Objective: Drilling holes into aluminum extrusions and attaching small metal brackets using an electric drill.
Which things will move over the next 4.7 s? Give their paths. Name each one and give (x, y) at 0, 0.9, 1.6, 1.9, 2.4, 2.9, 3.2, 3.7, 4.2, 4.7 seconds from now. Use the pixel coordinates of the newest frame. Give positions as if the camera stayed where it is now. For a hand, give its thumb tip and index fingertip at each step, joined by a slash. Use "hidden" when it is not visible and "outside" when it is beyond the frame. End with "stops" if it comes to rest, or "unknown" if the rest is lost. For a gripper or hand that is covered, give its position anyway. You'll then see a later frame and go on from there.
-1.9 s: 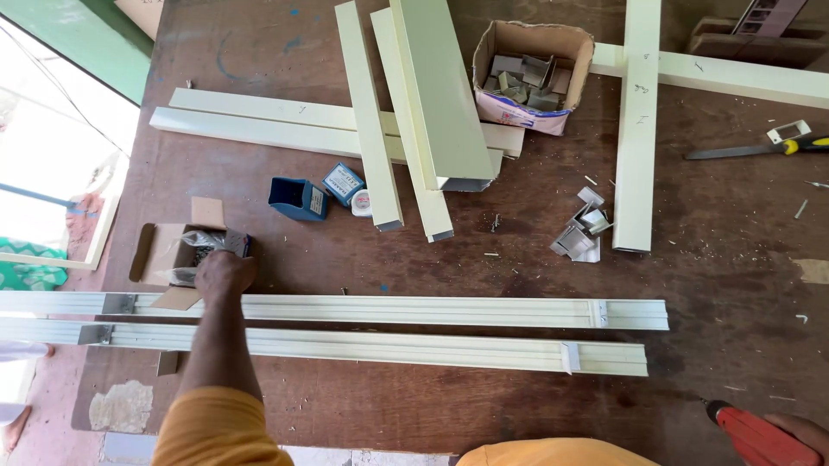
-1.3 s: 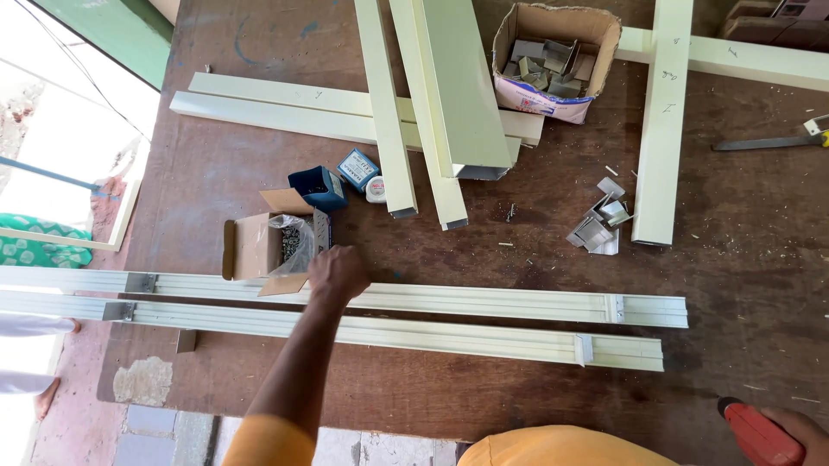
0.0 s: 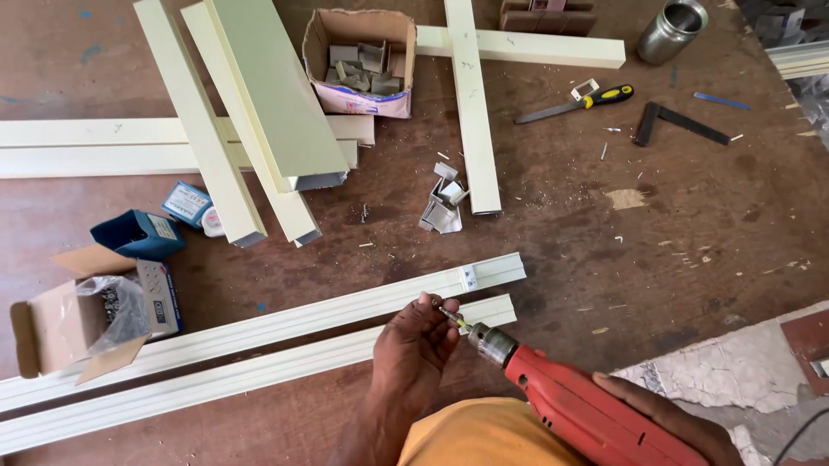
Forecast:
red electric drill: (589, 414) (604, 398) (590, 387) (586, 386) (584, 386) (581, 388) (579, 385) (530, 367) (509, 353) (504, 352)
small metal angle bracket: (441, 325) (441, 325) (443, 321) (441, 320) (440, 320) (440, 321) (438, 320) (449, 315) (443, 308) (435, 297)
small metal screw: (443, 311) (467, 286) (452, 287) (451, 290) (450, 292) (450, 293) (446, 294) (447, 312) (443, 303) (444, 299)
left hand: (419, 295)/(435, 302) (442, 339)/(426, 298) (443, 333)/(440, 308) (442, 333)/(440, 307) (441, 334)/(439, 307) (442, 334)/(440, 306) (442, 333)/(438, 306) (450, 333)/(445, 306) (451, 328)/(446, 302) (452, 327)/(446, 300)
right hand: (633, 409)/(591, 364) (609, 443)/(618, 363) (599, 429)/(605, 349) (593, 427)/(599, 349) (593, 426)/(597, 348) (596, 428)/(595, 348) (592, 429)/(592, 349) (538, 406)/(533, 331) (523, 389)/(504, 316) (522, 389)/(497, 311)

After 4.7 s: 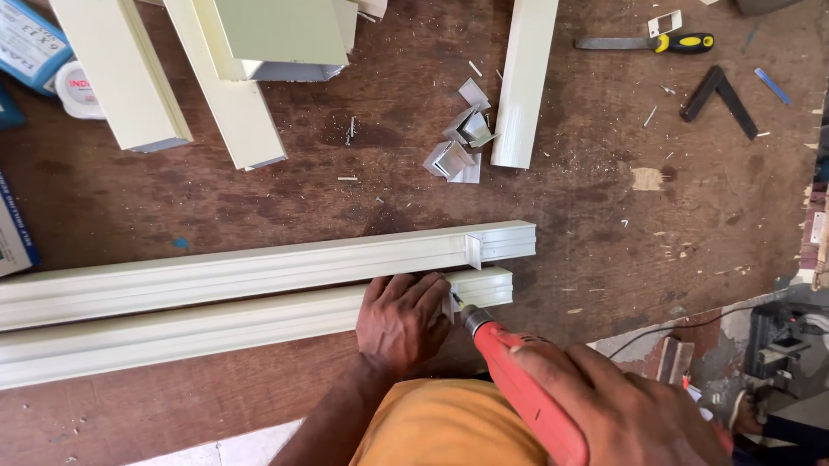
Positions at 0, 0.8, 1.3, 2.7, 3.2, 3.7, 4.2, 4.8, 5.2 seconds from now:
red electric drill: (526, 388) (532, 358) (541, 368) outside outside (589, 438) (573, 418) (554, 405) (544, 384)
small metal angle bracket: (451, 300) (428, 310) (458, 298) stops
small metal screw: hidden hidden hidden (429, 337) (444, 358) (496, 333) (485, 325) (479, 304) (471, 301)
left hand: (445, 317)/(443, 283) (421, 331)/(417, 289) outside (370, 320)/(391, 331) (425, 332)/(438, 343) (454, 324)/(453, 263) (455, 314)/(452, 275) (457, 306)/(457, 276) (452, 313)/(455, 279)
right hand: (542, 438)/(527, 333) (573, 377)/(556, 314) (555, 411)/(548, 343) outside/(602, 423) outside/(637, 432) outside/(609, 396) outside/(588, 377) (568, 456)/(556, 353) (561, 429)/(543, 341)

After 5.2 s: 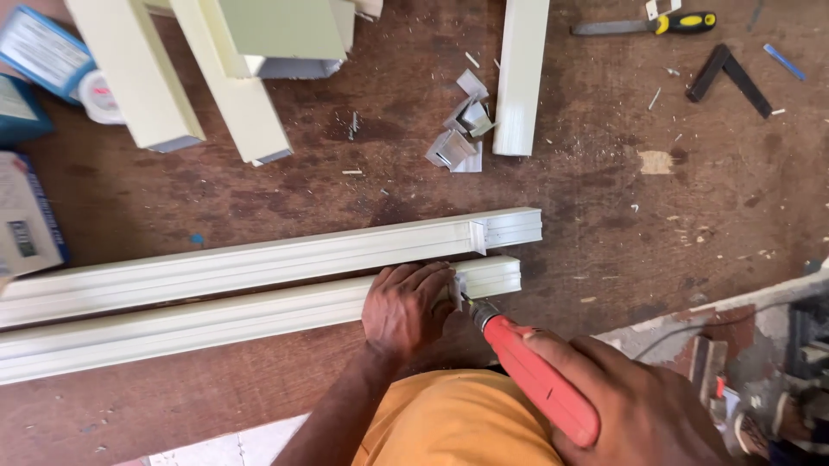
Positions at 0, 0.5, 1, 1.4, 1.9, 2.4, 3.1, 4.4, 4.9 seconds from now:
red electric drill: (536, 375) (538, 344) (550, 366) (563, 379) (575, 388) (570, 398) (552, 418) (585, 426) (608, 426)
small metal screw: hidden hidden hidden hidden hidden hidden (417, 276) (464, 296) (423, 355)
left hand: (447, 308)/(449, 275) (369, 296)/(363, 264) outside outside outside outside (414, 313)/(431, 327) (456, 320)/(450, 274) (424, 370)/(405, 340)
right hand: (555, 420)/(534, 333) (570, 352)/(549, 301) (562, 416)/(555, 337) (572, 436)/(574, 353) (579, 443)/(580, 360) (582, 455)/(579, 372) (610, 414)/(559, 382) outside/(602, 392) outside/(623, 394)

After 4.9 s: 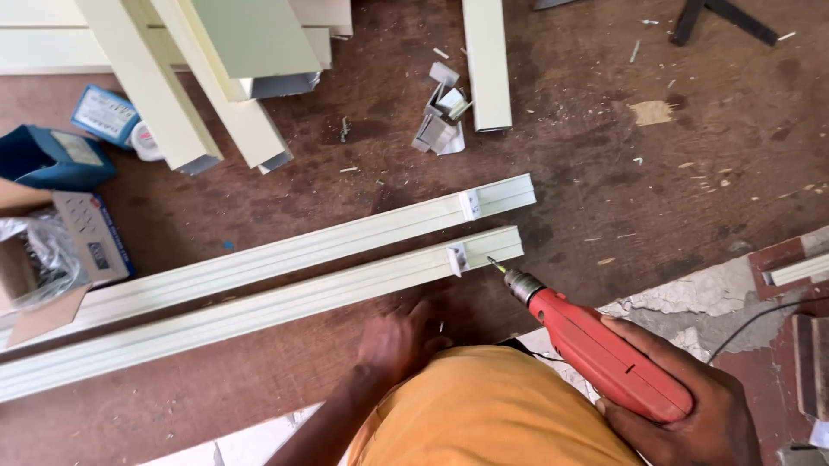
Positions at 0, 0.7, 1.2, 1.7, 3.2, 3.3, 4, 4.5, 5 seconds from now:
red electric drill: (602, 352) (557, 328) (563, 356) (570, 356) (550, 349) (550, 349) (540, 332) (542, 326) (533, 316)
small metal screw: (442, 326) (444, 290) (446, 262) (440, 253) (467, 269) (468, 269) (469, 265) (470, 266) hidden
left hand: (443, 339)/(424, 316) (434, 292)/(434, 284) (425, 251)/(440, 258) (436, 256)/(451, 255) (456, 284)/(443, 247) stops
right hand: (607, 402)/(612, 320) (609, 376)/(581, 336) (611, 342)/(559, 336) (608, 331)/(561, 333) (572, 391)/(557, 309) (569, 385)/(551, 305) (562, 367)/(552, 293) (564, 369)/(547, 292) (550, 337)/(524, 270)

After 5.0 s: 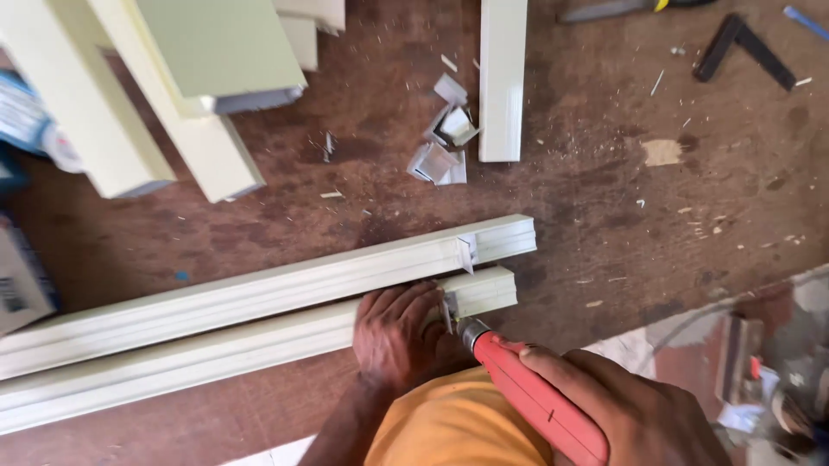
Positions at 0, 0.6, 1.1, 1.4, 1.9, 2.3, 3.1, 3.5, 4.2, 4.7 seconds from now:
red electric drill: (531, 395) (626, 369) (684, 423) (695, 408) (675, 402) (611, 363) (627, 381) (627, 376) (575, 324) (618, 375)
open cardboard box of screws: (19, 278) (19, 278) (19, 278) (19, 278) (19, 278) (19, 278) outside outside outside outside
small metal angle bracket: (451, 89) (451, 89) (459, 76) (499, 212) (506, 311) (495, 316) stops
left hand: (442, 322)/(438, 289) (442, 316)/(430, 281) (467, 102)/(438, 72) (466, 166)/(474, 172) (471, 283)/(495, 279) (9, 225)/outside outside (51, 260)/(36, 256) outside (27, 258)/(26, 253)
right hand: (548, 420)/(525, 338) (648, 433)/(636, 336) (654, 450)/(640, 412) (690, 441)/(673, 412) (684, 435)/(659, 399) (634, 416)/(615, 335) (640, 428)/(625, 348) (651, 427)/(620, 347) (589, 363)/(578, 292) (641, 433)/(625, 345)

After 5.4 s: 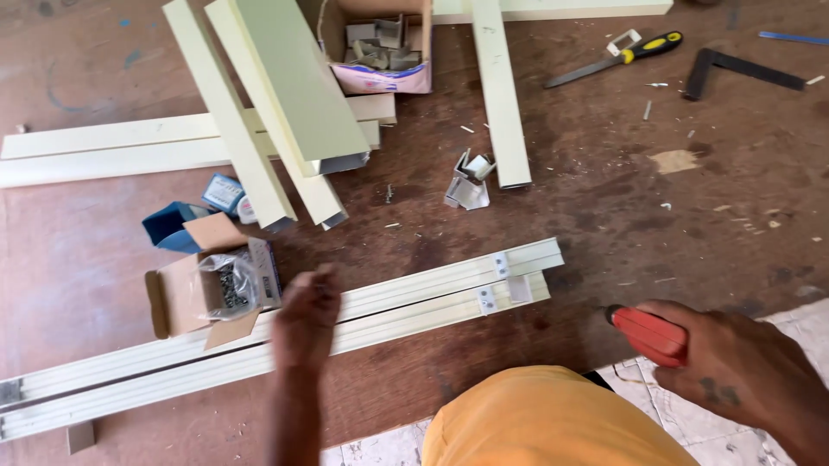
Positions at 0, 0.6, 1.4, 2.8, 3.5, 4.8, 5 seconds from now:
red electric drill: (649, 335) (657, 398) (657, 403) (705, 391) (728, 386) (723, 351) (725, 352)
small metal angle bracket: (519, 289) (519, 289) (519, 289) (519, 289) (528, 258) (532, 268) (531, 268)
small metal screw: hidden (469, 291) (492, 283) (544, 255) (567, 246) (575, 224) (576, 226)
left hand: (307, 283)/(309, 280) (449, 290)/(461, 289) (468, 292)/(479, 292) (519, 324)/(505, 273) (522, 273)/(517, 251) (525, 288)/(514, 262) (525, 287)/(513, 262)
right hand: (655, 382)/(649, 312) (728, 407)/(672, 371) outside (710, 443)/(730, 360) (732, 438)/(761, 360) (727, 403)/(748, 323) (728, 401)/(744, 324)

